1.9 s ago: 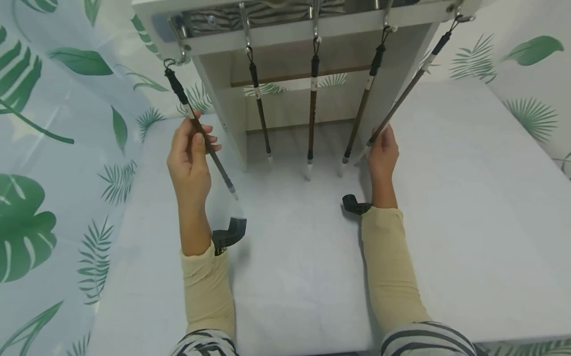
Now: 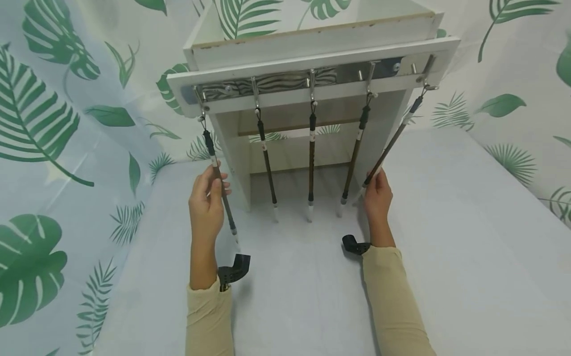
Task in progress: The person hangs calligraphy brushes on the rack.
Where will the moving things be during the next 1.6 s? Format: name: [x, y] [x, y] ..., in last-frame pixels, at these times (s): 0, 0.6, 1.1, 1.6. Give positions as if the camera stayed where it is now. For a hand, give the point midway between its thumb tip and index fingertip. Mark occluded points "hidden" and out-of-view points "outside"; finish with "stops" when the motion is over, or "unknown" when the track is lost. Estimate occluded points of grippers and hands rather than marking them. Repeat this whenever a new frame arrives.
brown calligraphy brush with black cap: [221, 189] [221, 179] [224, 175] [225, 171]
left hand: [230, 173] [235, 177] [240, 178] [247, 183]

